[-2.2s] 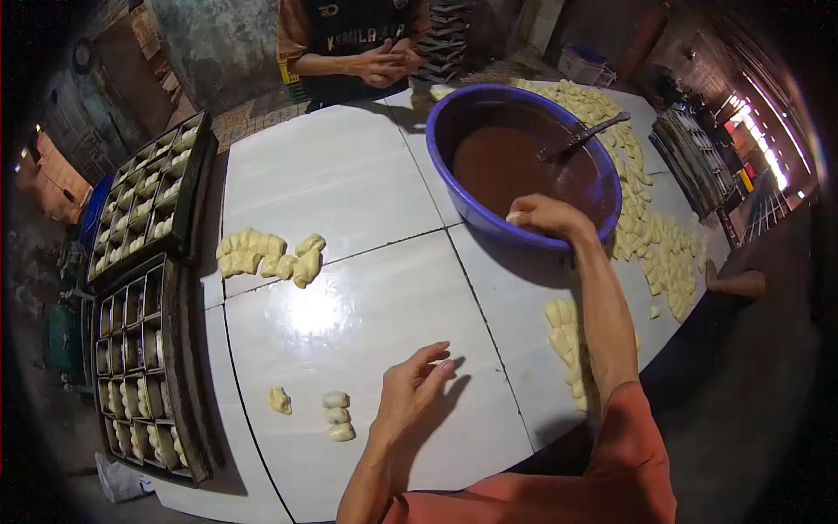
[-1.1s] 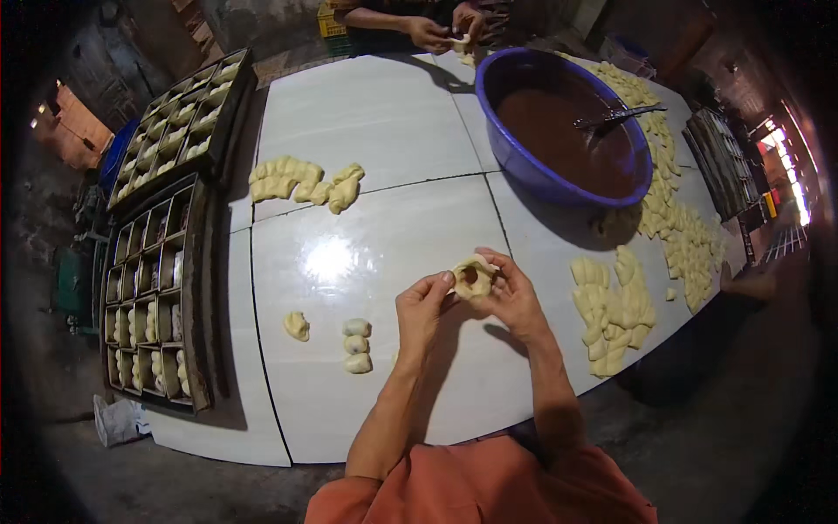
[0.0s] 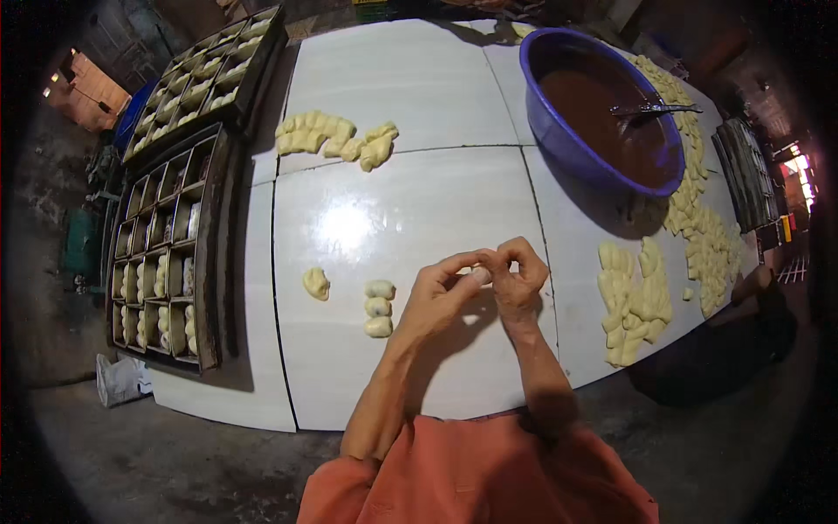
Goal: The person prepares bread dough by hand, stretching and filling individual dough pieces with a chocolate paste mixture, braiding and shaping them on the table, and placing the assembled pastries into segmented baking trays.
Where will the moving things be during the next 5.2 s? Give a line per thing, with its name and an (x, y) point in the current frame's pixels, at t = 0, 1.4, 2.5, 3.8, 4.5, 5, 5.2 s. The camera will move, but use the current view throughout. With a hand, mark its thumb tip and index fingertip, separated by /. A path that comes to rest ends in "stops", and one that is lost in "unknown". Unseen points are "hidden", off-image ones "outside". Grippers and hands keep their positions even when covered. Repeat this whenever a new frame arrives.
metal spatula: (652, 110) (652, 110) (630, 101) (657, 120) (620, 158) (667, 160) (632, 97)
small dough piece: (482, 274) (433, 306) (433, 306) hidden hidden hidden hidden
small dough piece: (316, 283) (316, 276) (354, 252) stops
left hand: (482, 270)/(486, 260) (313, 276)/(312, 272) (418, 175)/(403, 154) (565, 119)/(560, 115) (541, 114)/(535, 110) (549, 117)/(545, 114) (559, 115)/(552, 113)
right hand: (482, 251)/(494, 256) (532, 251)/(531, 246) (672, 59)/(665, 80) (694, 80)/(680, 86) (665, 126)/(657, 140) (714, 124)/(701, 141) (674, 58)/(653, 66)

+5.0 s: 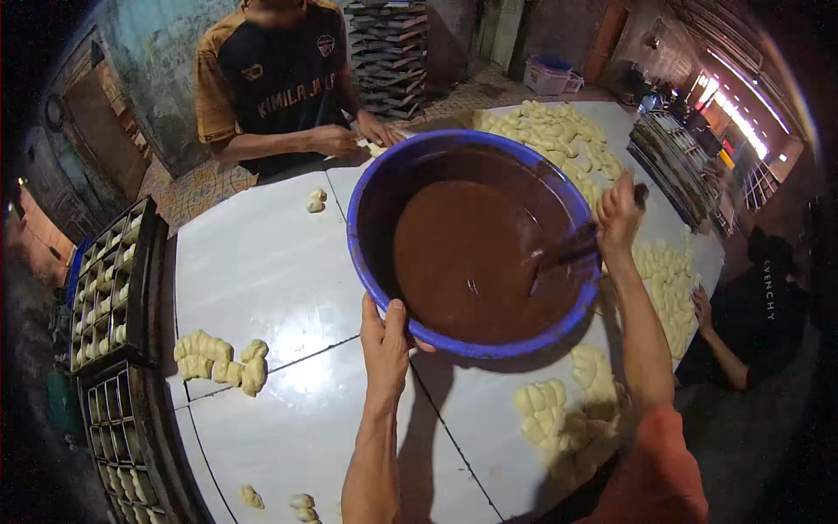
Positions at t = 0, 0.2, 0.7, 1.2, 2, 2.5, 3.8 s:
metal spatula: (579, 241) (520, 179) (544, 214) (496, 276) (427, 198) (449, 244) (573, 225)
right hand: (627, 172)/(614, 204) (552, 105)/(531, 128) (573, 135)/(563, 174) (526, 227)/(502, 242) (437, 128)/(432, 158) (463, 179)/(452, 202) (601, 145)/(586, 161)

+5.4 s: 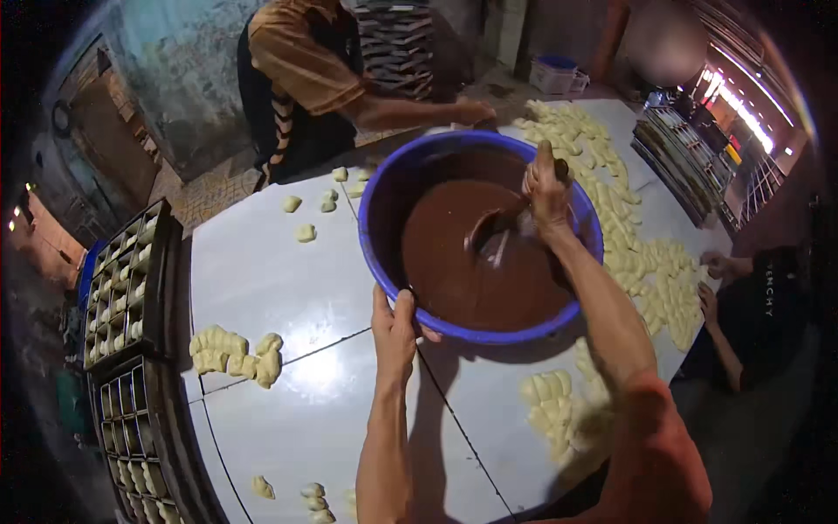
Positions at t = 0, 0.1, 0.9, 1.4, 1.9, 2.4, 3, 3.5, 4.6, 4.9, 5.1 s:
metal spatula: (508, 216) (495, 268) (451, 252) (548, 221) (556, 200) stops
small dough piece: (262, 487) (262, 487) (262, 487) (262, 487) (262, 487) (262, 487) (254, 494) (275, 519) (471, 290) (467, 282) (468, 290)
left hand: (404, 288)/(402, 275) (399, 287)/(398, 275) (390, 291)/(386, 279) (399, 288)/(396, 276) (399, 288)/(396, 277) (403, 311)/(391, 286) (268, 484)/(250, 474) (281, 508)/(281, 493) (366, 470)/(360, 447) (350, 478)/(349, 460) (359, 474)/(358, 454)
right hand: (520, 184)/(504, 204) (523, 216)/(513, 232) (464, 174)/(466, 214) (582, 134)/(583, 167) (580, 145)/(581, 160) (637, 192)/(629, 187) (359, 483)/(358, 469) (285, 512)/(282, 493) (473, 274)/(476, 273) (466, 295)/(472, 290) (466, 280)/(468, 280)

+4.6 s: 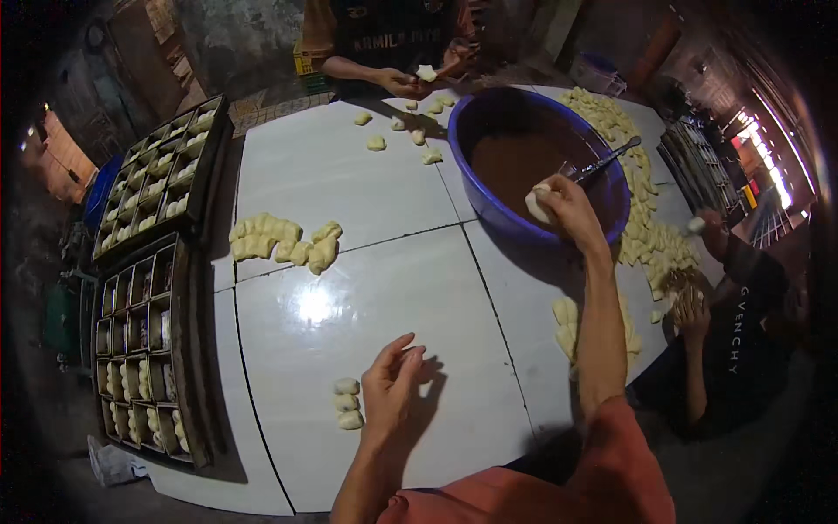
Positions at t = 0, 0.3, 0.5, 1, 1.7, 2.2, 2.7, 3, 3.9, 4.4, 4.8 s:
small dough piece: (538, 203) (525, 207) (534, 204) (443, 307) (363, 348) (382, 374) (374, 385) (372, 379) (383, 391) (394, 376) (390, 379)
left hand: (421, 355)/(413, 336) (399, 366)/(396, 352) (411, 360)/(409, 344) (423, 313)/(441, 303) (363, 345)/(364, 330) (372, 350)/(379, 343) (367, 359)/(379, 354) (376, 373)/(379, 360) (390, 371)/(397, 369) (397, 410)/(381, 399) (412, 403)/(381, 393)
right hand: (539, 193)/(539, 196) (520, 220)/(523, 219) (531, 198)/(530, 202) (455, 269)/(446, 269) (375, 348)/(376, 337) (385, 358)/(383, 354) (385, 390)/(378, 374) (378, 384)/(373, 375) (395, 386)/(395, 371) (404, 370)/(402, 361) (397, 379)/(395, 366)

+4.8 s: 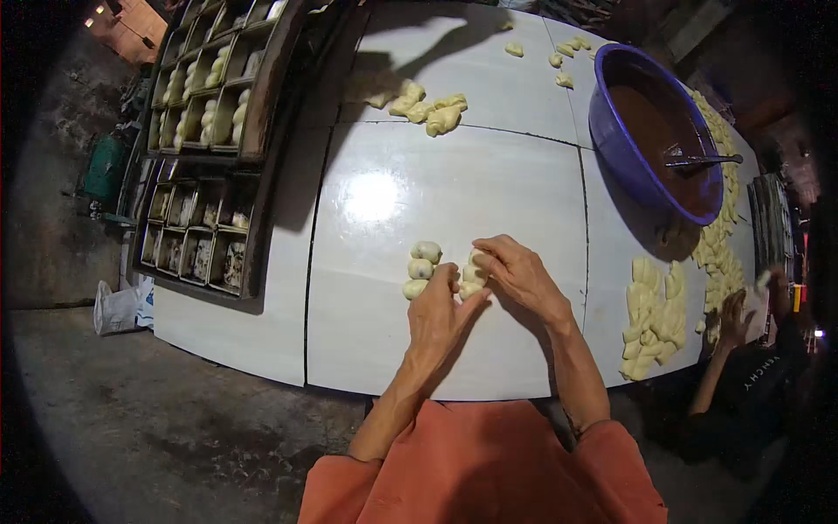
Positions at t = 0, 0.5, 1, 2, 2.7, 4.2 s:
small dough piece: (474, 275) (477, 267) (476, 272) (249, 266) (236, 262) (236, 262)
small dough piece: (478, 259) (484, 252) (481, 256) (255, 248) (238, 247) (238, 247)
small dough ball: (470, 291) (475, 284) (474, 289) (248, 279) (234, 277) (234, 277)
row of three dough balls: (420, 270) (420, 270) (417, 265) (194, 262) (195, 256) hidden
clump of dough pieces: (653, 318) (653, 318) (653, 318) (653, 318) (653, 318) (644, 332)
left hand: (485, 295)/(456, 275) (492, 289)/(455, 256) (428, 301)/(429, 233) (205, 281)/(207, 236) (212, 272)/(212, 244) (629, 333)/(639, 318)
right hand: (484, 262)/(481, 251) (487, 261)/(480, 244) (467, 313)/(467, 259) (254, 289)/(251, 260) (243, 272)/(239, 243) (624, 345)/(633, 341)

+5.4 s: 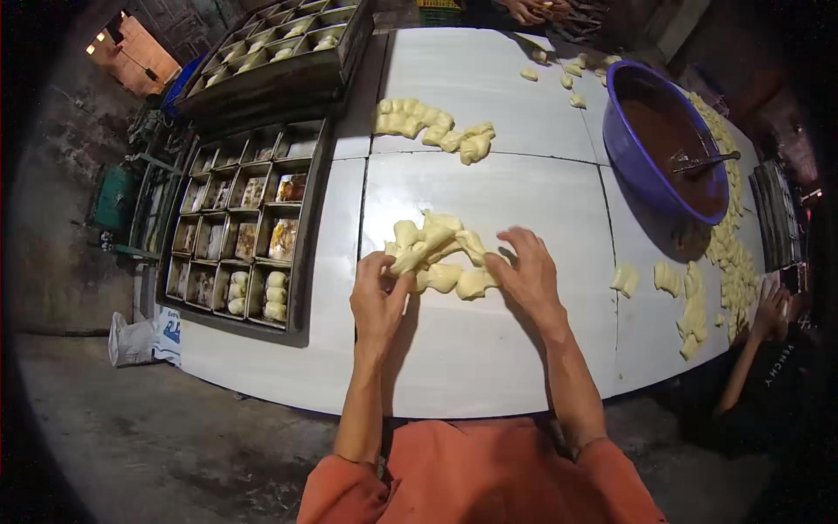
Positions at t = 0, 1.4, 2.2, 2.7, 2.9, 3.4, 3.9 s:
clump of dough pieces: (437, 254) (421, 259) (428, 259) (427, 260) (400, 253) stops
elongated dough piece: hidden hidden (485, 240) (525, 234) (519, 231) (495, 231) (481, 222)
left hand: (405, 274)/(393, 261) (402, 269)/(388, 251) (419, 251)/(413, 235) (412, 250)/(403, 221) (507, 253)/(491, 215) (487, 217)/(492, 216) (482, 214)/(460, 182)
right hand: (493, 259)/(499, 235) (419, 208)/(412, 204) (502, 227)/(494, 215) (557, 214)/(539, 217) (540, 214)/(534, 207) (510, 232)/(505, 218) (592, 261)/(594, 255)

